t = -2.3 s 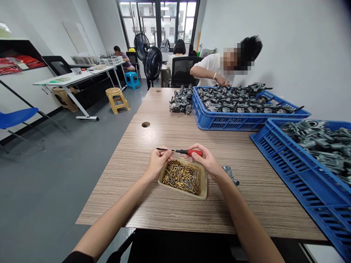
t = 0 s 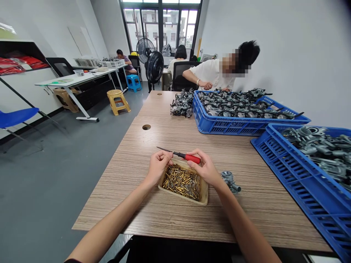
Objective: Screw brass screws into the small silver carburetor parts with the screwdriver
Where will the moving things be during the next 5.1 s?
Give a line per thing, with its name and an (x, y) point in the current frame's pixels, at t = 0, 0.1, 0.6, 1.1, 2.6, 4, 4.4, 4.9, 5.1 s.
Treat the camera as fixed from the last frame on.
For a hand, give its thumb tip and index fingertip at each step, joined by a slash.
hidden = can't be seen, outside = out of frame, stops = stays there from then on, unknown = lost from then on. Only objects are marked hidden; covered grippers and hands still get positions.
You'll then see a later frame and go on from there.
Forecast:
left hand: (175, 152)/(172, 159) (174, 152)/(172, 159) (174, 156)/(173, 159) (174, 157)/(171, 160) (175, 159)/(172, 162) stops
right hand: (187, 161)/(188, 156) (187, 162)/(187, 156) (187, 162)/(187, 158) (187, 162)/(187, 158) (187, 162)/(187, 158) (184, 166)/(181, 159) (183, 166)/(181, 161) (182, 168)/(178, 161) (182, 168)/(177, 161)

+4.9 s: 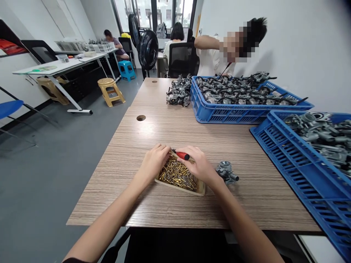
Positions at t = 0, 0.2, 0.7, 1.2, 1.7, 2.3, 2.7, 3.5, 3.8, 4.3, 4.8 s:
red-handled screwdriver: (177, 153) (176, 152) (175, 153) (176, 152) (176, 152) (178, 147) (182, 144) (183, 142) (184, 142) (186, 140) (187, 141)
left hand: (170, 153)/(170, 154) (170, 154)/(169, 154) (171, 152)/(170, 153) (159, 144)/(161, 144) (162, 143)/(164, 144) (161, 142)/(162, 143) (164, 141)/(164, 143) (162, 139)/(162, 143) (163, 139)/(163, 142) (162, 140)/(165, 142) (163, 143)/(166, 146)
right hand: (178, 160)/(175, 153) (178, 159)/(173, 153) (177, 160)/(174, 154) (178, 159)/(175, 153) (178, 158)/(175, 152) (182, 152)/(180, 146) (187, 146)/(186, 142) (189, 146)/(187, 140) (190, 145)/(188, 139) (195, 141)/(192, 138) (196, 139)/(195, 142)

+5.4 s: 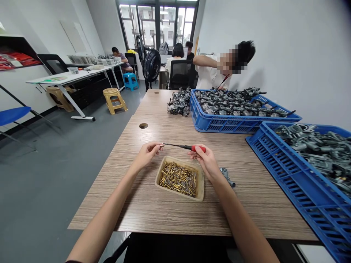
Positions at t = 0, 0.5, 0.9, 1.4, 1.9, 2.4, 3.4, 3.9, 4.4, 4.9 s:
red-handled screwdriver: (186, 147) (190, 145) (186, 147) (184, 147) (180, 150) (178, 151) stops
small brass screw: (162, 146) (161, 145) (162, 146) (163, 146) (166, 149) (168, 152) (169, 151) (170, 152) (170, 153) hidden
left hand: (162, 146)/(164, 146) (160, 144)/(163, 143) (162, 146)/(164, 146) (163, 146)/(164, 147) (167, 148)/(167, 150) (170, 151)/(170, 153) (171, 151)/(171, 152) (171, 152)/(172, 155) stops
right hand: (196, 146)/(194, 148) (200, 145)/(198, 147) (196, 146)/(193, 148) (193, 148)/(191, 148) (187, 154)/(186, 151) (185, 157)/(184, 153) (184, 156)/(183, 152) (183, 157)/(181, 153) stops

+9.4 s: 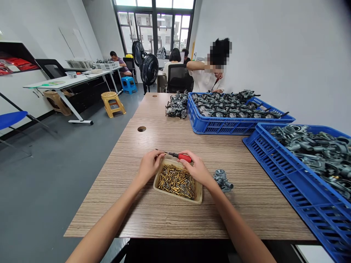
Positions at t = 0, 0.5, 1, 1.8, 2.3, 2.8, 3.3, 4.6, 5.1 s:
red-handled screwdriver: (174, 155) (174, 154) (174, 154) (173, 154) (173, 154) (172, 154) (173, 154) (182, 148) (186, 158)
right hand: (180, 159)/(179, 156) (180, 160)/(178, 156) (180, 161)/(177, 155) (182, 162)/(174, 154) (180, 162)/(174, 154) (180, 163)/(174, 155) (179, 163)/(175, 155) (188, 153)/(184, 147) (192, 153)/(189, 155)

